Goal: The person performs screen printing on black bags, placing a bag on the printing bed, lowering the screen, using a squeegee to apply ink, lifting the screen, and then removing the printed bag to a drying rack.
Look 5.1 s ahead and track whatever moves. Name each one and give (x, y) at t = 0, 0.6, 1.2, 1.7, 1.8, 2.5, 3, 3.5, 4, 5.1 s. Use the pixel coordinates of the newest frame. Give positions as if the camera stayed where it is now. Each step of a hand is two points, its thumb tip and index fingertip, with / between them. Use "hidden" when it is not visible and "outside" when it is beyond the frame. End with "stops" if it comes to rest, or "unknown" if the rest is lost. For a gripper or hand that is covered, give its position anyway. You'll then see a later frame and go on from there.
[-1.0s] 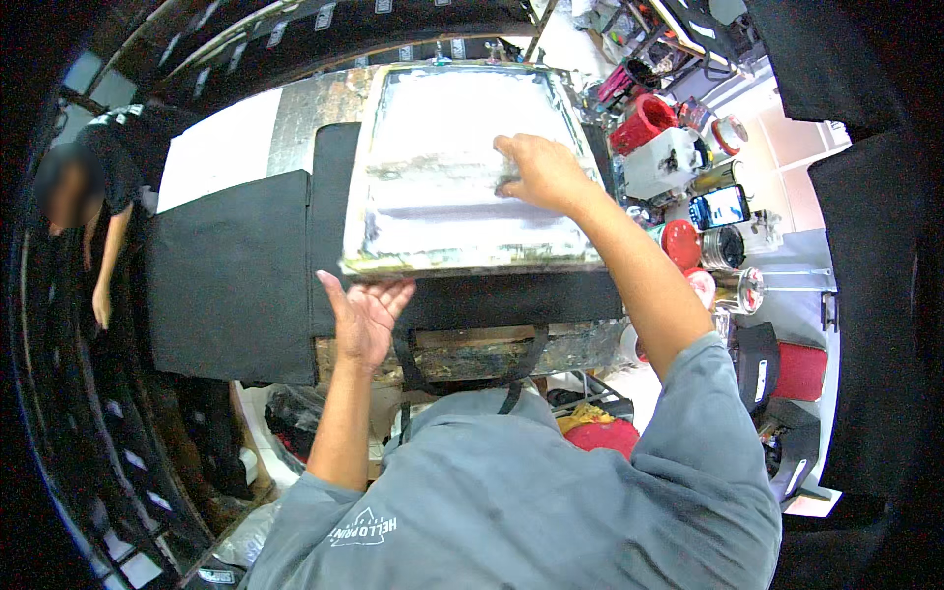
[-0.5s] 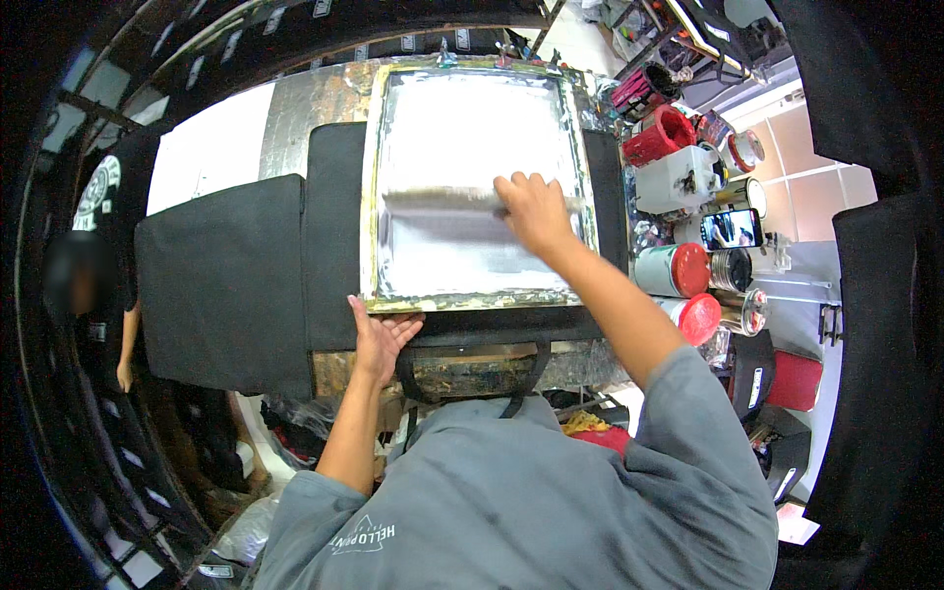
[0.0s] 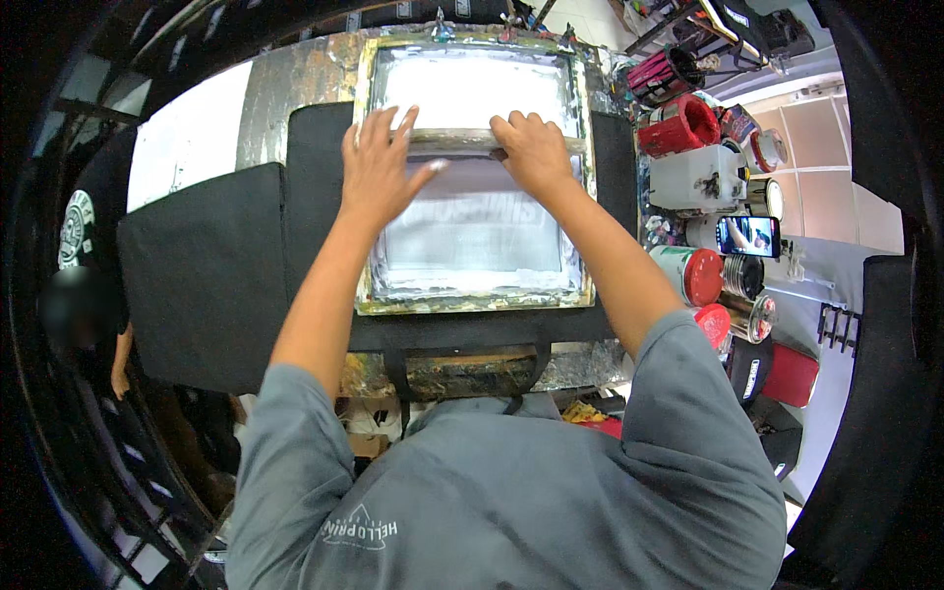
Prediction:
screen printing frame: (475, 180) (475, 180) (465, 182) (416, 86) (413, 78) (453, 60) (466, 68) (448, 63) (445, 67) (486, 58)
wooden squeegee: (460, 142) (464, 260) (453, 267) (441, 5) (432, 3) (498, 15) (502, 23) (459, 13) (448, 13) outside
black tote bag: (465, 327) (465, 327) (465, 327) (462, 231) (458, 226) (247, 257) (220, 263) (220, 263) (220, 263) hidden
black tote bag: (204, 277) (204, 277) (204, 277) (204, 277) (204, 277) (204, 277) (204, 277) (204, 297) (176, 307) (467, 227)
left hand: (430, 158)/(399, 139) (434, 274)/(408, 242) (378, 297)/(329, 255) (364, 328)/(319, 314) (357, 330)/(325, 314) (104, 304)/(99, 293) (393, 349)/(388, 337) (306, 296)/(288, 297) (241, 297)/(237, 288) (511, 296)/(498, 234)
right hand: (503, 151)/(500, 133) (511, 254)/(499, 245) (491, 282)/(528, 249) (549, 19)/(619, 20) (557, 11)/(624, 8) (599, 32)/(634, 7) (601, 45)/(630, 13) (565, 29)/(624, 14) (551, 29)/(618, 10) outside/(617, 0)

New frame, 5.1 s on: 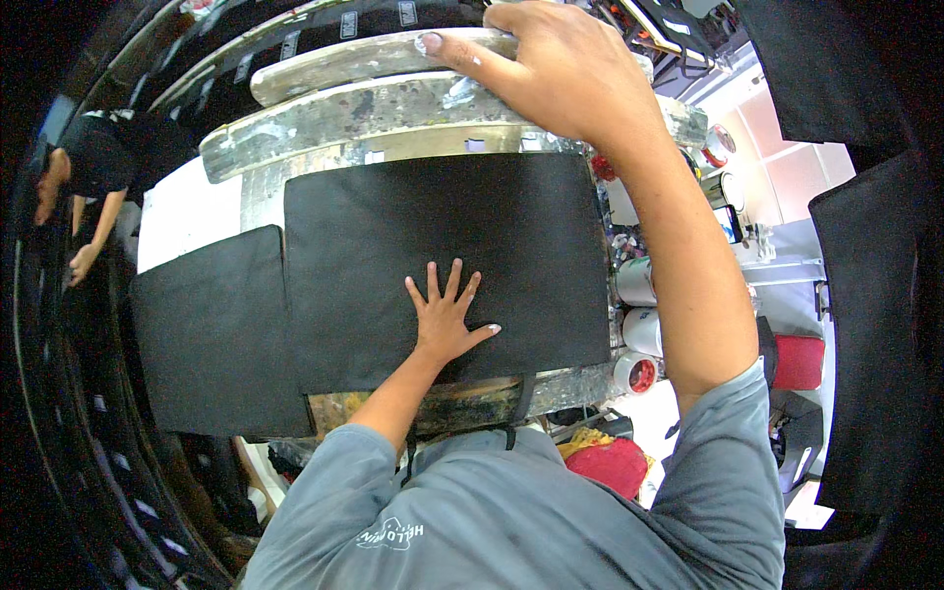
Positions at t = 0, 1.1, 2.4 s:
screen printing frame: (428, 118) (451, 220) (449, 220)
wooden squeegee: (413, 59) (453, 262) (448, 298)
black tote bag: (447, 268) (454, 360) (454, 360)
left hand: (497, 328)/(477, 273) (331, 349)/(376, 339) (427, 311)/(402, 296)
right hand: (440, 39)/(517, 49) (485, 270)/(476, 246) (489, 288)/(478, 279)

